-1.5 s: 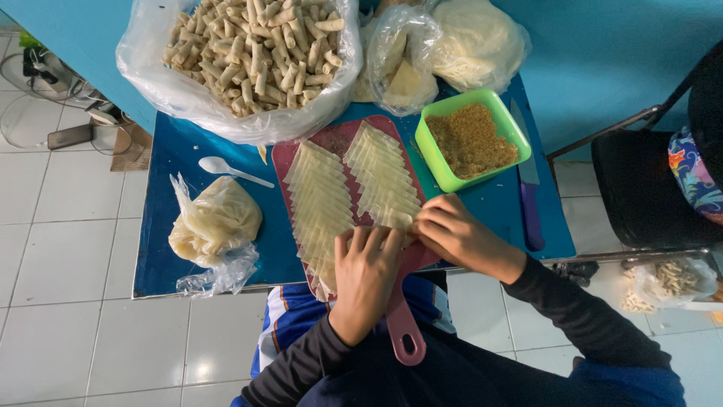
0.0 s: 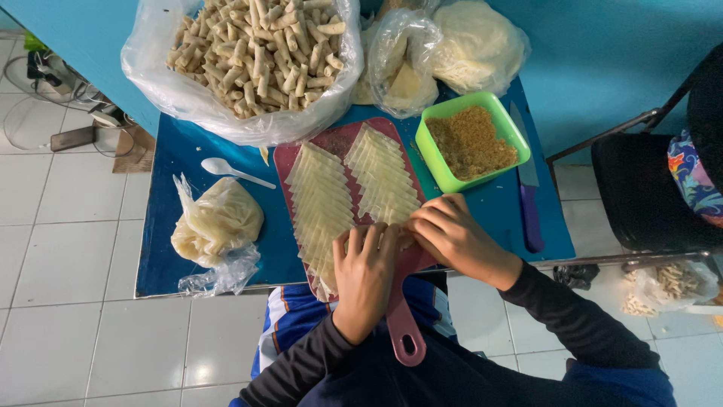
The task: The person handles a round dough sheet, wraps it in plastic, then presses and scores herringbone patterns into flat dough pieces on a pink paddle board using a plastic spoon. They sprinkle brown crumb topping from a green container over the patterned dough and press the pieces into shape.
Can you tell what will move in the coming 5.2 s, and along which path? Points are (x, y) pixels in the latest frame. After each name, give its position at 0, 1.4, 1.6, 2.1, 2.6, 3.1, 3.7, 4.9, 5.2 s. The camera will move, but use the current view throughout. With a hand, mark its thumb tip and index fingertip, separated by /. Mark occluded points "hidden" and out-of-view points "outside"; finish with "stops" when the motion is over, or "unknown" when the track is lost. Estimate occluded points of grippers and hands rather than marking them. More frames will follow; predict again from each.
left hand: (392, 251)/(391, 226) (394, 260)/(396, 233) (392, 258)/(393, 233) (382, 252)/(383, 234) (390, 241)/(373, 230) (392, 242)/(375, 238) (390, 240)/(378, 233) (391, 238)/(375, 236) (388, 237)/(376, 240)
right hand: (416, 236)/(412, 224) (419, 205)/(412, 194) (434, 130)/(435, 118) (460, 169)/(458, 155) (467, 155)/(467, 150) (406, 228)/(402, 219) (413, 232)/(407, 221) (421, 228)/(422, 214) (416, 234)/(415, 215)

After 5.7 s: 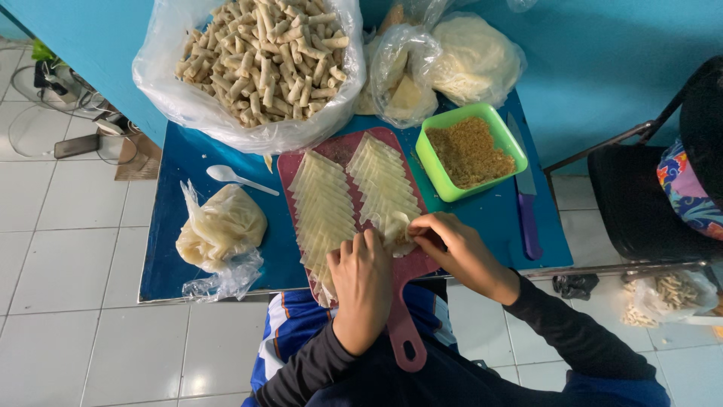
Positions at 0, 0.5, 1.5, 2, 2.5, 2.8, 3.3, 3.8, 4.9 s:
left hand: (383, 248)/(375, 243) (393, 239)/(386, 234) (385, 263)/(389, 241) (397, 245)/(393, 238) (399, 238)/(396, 230) (395, 245)/(399, 229) (396, 241)/(396, 230) (390, 245)/(391, 221) (385, 239)/(385, 214)
right hand: (418, 242)/(414, 227) (416, 246)/(413, 231) (416, 248)/(408, 238) (415, 257)/(411, 235) (414, 236)/(408, 221) (419, 239)/(413, 225) (416, 232)/(410, 221) (417, 237)/(412, 224) (406, 223)/(401, 211)

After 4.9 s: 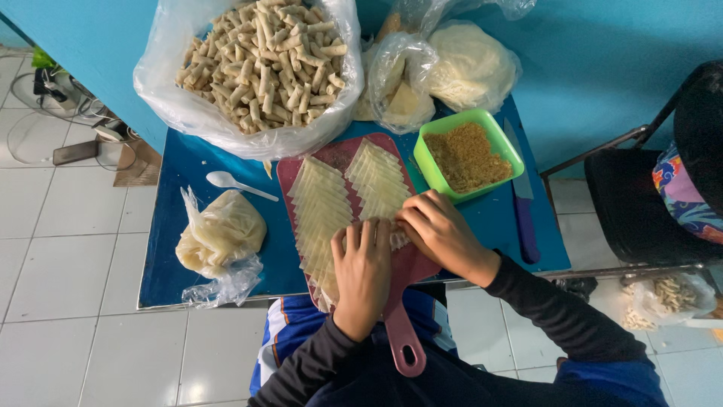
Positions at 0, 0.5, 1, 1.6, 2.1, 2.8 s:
thin pale dough wrapper: (398, 232) (392, 227) (398, 194) (406, 196) hidden hidden
left hand: (384, 243)/(383, 219) (372, 256)/(372, 217) (385, 261)/(387, 232) (377, 253)/(386, 212) (381, 258)/(377, 238) (377, 252)/(370, 242)
right hand: (405, 227)/(399, 215) (412, 231)/(398, 213) (411, 200)/(405, 188) (417, 200)/(403, 194) (439, 107)/(449, 100) (461, 178)/(459, 170)

